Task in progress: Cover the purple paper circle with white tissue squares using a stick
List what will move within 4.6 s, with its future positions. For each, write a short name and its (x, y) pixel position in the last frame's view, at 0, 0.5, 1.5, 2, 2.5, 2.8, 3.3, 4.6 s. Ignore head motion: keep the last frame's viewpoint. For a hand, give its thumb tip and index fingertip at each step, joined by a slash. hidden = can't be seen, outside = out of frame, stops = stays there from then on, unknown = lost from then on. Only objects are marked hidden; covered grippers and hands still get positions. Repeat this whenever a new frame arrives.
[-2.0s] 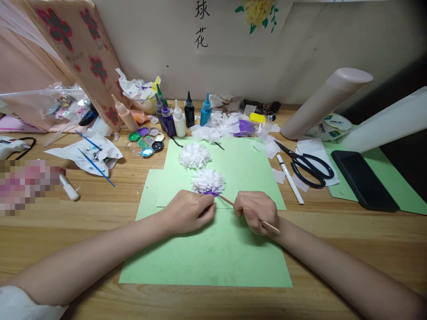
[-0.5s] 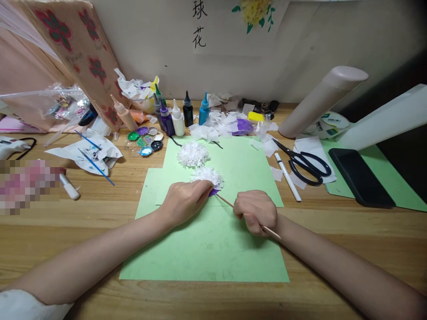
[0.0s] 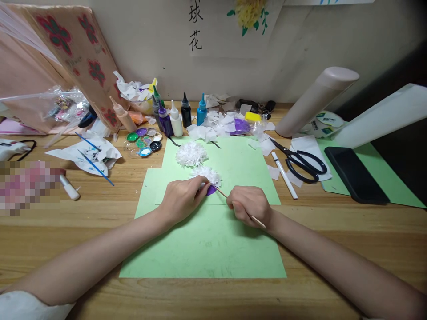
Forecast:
wooden craft stick: (240, 207) (236, 201) (263, 154) (259, 152) (244, 176) (238, 185) (236, 188) (253, 194)
white tissue square: hidden hidden hidden (258, 131) (224, 184) (219, 190) (220, 195) (223, 190)
left hand: (208, 186)/(205, 184) (209, 186)/(206, 184) (210, 201)/(209, 206) (209, 201)/(209, 205) (207, 197)/(206, 201) (210, 197)/(210, 193) (215, 197)/(214, 190) (222, 195)/(214, 201)
right hand: (233, 201)/(232, 212) (230, 193)/(229, 206) (258, 149)/(256, 151) (254, 149)/(253, 148) (233, 182)/(239, 178) (227, 192)/(230, 190) (227, 196)/(229, 194) (250, 182)/(247, 203)

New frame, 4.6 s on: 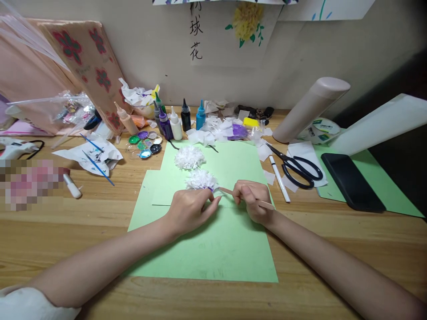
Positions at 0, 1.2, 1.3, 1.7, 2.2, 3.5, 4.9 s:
wooden craft stick: (246, 197) (246, 191) (244, 191) (243, 192) (260, 178) (242, 188) (243, 187)
left hand: (216, 197)/(209, 203) (215, 209)/(203, 218) (215, 209)/(203, 218) (215, 208)/(203, 217) (215, 208)/(203, 216) (214, 205)/(218, 199) (217, 213)/(214, 215)
right hand: (242, 185)/(240, 206) (245, 176)/(240, 201) (242, 177)/(238, 201) (238, 179)/(236, 200) (261, 161)/(256, 185) (235, 202)/(236, 197) (226, 186)/(234, 199)

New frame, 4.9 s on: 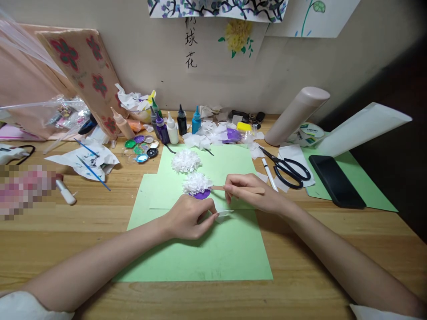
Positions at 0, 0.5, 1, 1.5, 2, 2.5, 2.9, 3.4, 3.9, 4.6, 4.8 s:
wooden craft stick: (238, 189) (246, 192) (236, 196) (233, 193) (239, 200) (235, 200) (234, 197) (238, 184) (248, 188) stops
white tissue square: (224, 211) (211, 195) (209, 192) (207, 192) hidden hidden hidden hidden hidden hidden hidden
left hand: (214, 215)/(211, 217) (205, 192)/(199, 198) (205, 191)/(199, 196) (214, 207)/(203, 217) (214, 207)/(203, 218) (214, 207)/(203, 219) (214, 207)/(202, 219) (214, 206)/(202, 218) (212, 206)/(208, 203) (213, 207)/(211, 205) (212, 207)/(211, 205)
right hand: (223, 188)/(231, 201) (228, 189)/(238, 205) (221, 194)/(230, 205) (217, 188)/(224, 203) (226, 188)/(235, 210) (222, 190)/(230, 208) (222, 187)/(227, 205) (227, 170)/(230, 192) (246, 170)/(242, 195) stops

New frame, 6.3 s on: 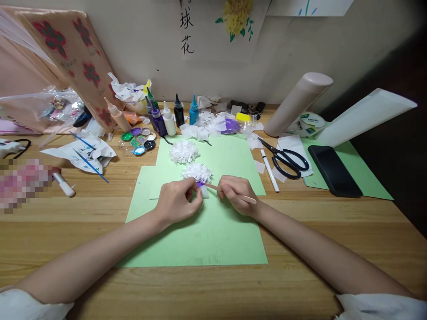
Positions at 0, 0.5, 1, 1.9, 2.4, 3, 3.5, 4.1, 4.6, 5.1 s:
wooden craft stick: (231, 193) (232, 190) (225, 192) (229, 192) (227, 198) (225, 198) (223, 187) (276, 161) (277, 170) (221, 193)
white tissue square: (204, 191) (203, 183) (203, 182) hidden hidden hidden hidden hidden hidden hidden
white tissue square: hidden hidden hidden hidden hidden hidden hidden hidden (254, 156) (202, 193)
left hand: (200, 191)/(193, 196) (199, 180)/(195, 184) (201, 179)/(195, 184) (208, 196)/(202, 202) (208, 197)/(198, 206) (209, 197)/(200, 205) (209, 197)/(202, 203) (208, 195)/(201, 203) (207, 194)/(206, 198) (195, 193)/(194, 196)
right hand: (221, 185)/(225, 200) (227, 181)/(227, 198) (218, 185)/(220, 199) (223, 179)/(223, 199) (220, 191)/(223, 206) (215, 189)/(218, 203) (217, 174)/(217, 192) (261, 161)/(266, 160) (263, 166)/(267, 167) (211, 194)/(213, 196)

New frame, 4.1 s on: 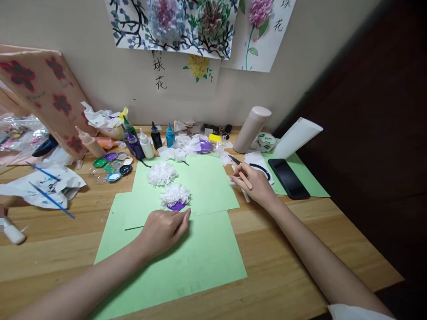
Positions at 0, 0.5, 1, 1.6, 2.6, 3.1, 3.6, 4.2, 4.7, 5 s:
wooden craft stick: (243, 177) (243, 185) (198, 214) (200, 221) (202, 212) (199, 209) (198, 192) (239, 182) (227, 191) (192, 212)
white tissue square: hidden (224, 175) (180, 216) (178, 208) (175, 208) hidden hidden hidden hidden hidden
white tissue square: (231, 183) (231, 183) (231, 183) (231, 183) (231, 183) (231, 183) (231, 183) (221, 188) (210, 194) (177, 217)
left hand: (187, 217)/(181, 225) (185, 216)/(186, 220) (174, 217)/(173, 219) (175, 205)/(173, 206) (173, 211)/(169, 228) (176, 213)/(174, 228) (176, 213)/(175, 226) (175, 213)/(182, 215) (173, 211)/(179, 207) (173, 215)/(174, 212)
right hand: (231, 178)/(235, 177) (232, 183)/(234, 184) (189, 215)/(191, 217) (194, 216)/(192, 227) (199, 199)/(194, 219) (194, 197)/(191, 216) (192, 179)/(193, 196) (231, 183)/(234, 180) (212, 192)/(221, 189) (179, 218)/(186, 214)

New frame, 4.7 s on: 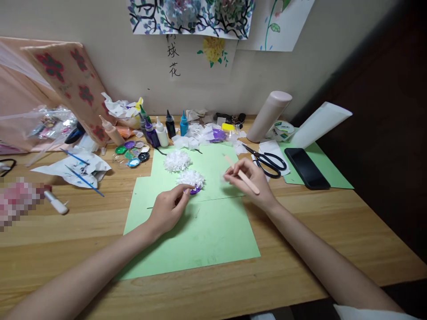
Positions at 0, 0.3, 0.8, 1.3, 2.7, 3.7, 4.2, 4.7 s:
wooden craft stick: (242, 175) (209, 194) (213, 201) (210, 196) (213, 203) (210, 204) (210, 204) (206, 201)
white tissue square: (225, 179) (193, 199) (191, 201) (189, 194) (185, 192) hidden hidden hidden
left hand: (189, 192)/(194, 190) (190, 197)/(190, 195) (184, 199)/(182, 203) (183, 192)/(182, 194) (181, 189)/(180, 189) (171, 180)/(169, 192) stops
right hand: (228, 176)/(237, 174) (196, 199)/(203, 195) (205, 194)/(207, 209) (203, 190)/(204, 203) (208, 198)/(207, 210) (202, 194)/(205, 210) (205, 194)/(208, 212) (199, 193)/(201, 209)

